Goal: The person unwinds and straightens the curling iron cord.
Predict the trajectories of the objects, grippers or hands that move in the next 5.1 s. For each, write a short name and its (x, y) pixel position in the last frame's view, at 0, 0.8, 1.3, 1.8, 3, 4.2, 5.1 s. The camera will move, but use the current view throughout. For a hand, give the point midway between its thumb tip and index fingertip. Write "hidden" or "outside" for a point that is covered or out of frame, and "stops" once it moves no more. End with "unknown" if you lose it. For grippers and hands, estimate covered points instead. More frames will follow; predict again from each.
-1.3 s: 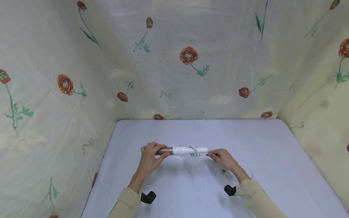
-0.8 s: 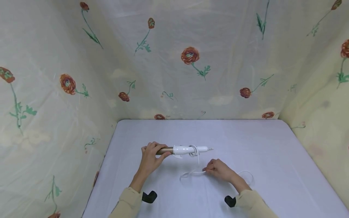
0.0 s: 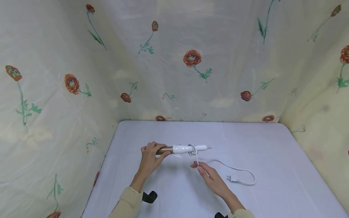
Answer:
white power cord: (214, 160) (214, 160) (219, 152) (220, 148) (218, 149) (220, 156) (216, 163)
right hand: (200, 162) (204, 163) (207, 157) (208, 148) (210, 144) (205, 163) (207, 171)

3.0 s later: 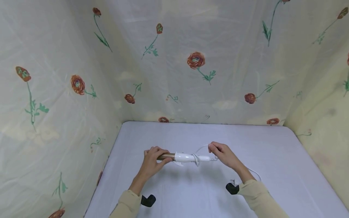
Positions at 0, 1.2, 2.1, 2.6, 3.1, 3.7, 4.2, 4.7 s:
white power cord: (221, 151) (223, 158) (219, 166) (218, 169) (216, 167) (218, 157) (218, 160) (218, 164)
right hand: (213, 146) (208, 165) (210, 173) (210, 170) (212, 166) (214, 154) (216, 146) (216, 138)

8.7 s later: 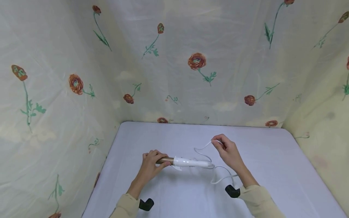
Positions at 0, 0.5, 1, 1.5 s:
white and gold curling iron: (179, 162) (179, 163) (176, 149) (179, 146)
white power cord: (214, 162) (215, 170) (209, 172) (210, 175)
left hand: (177, 157) (177, 157) (175, 147) (178, 144)
right hand: (217, 140) (217, 141) (209, 158) (201, 174)

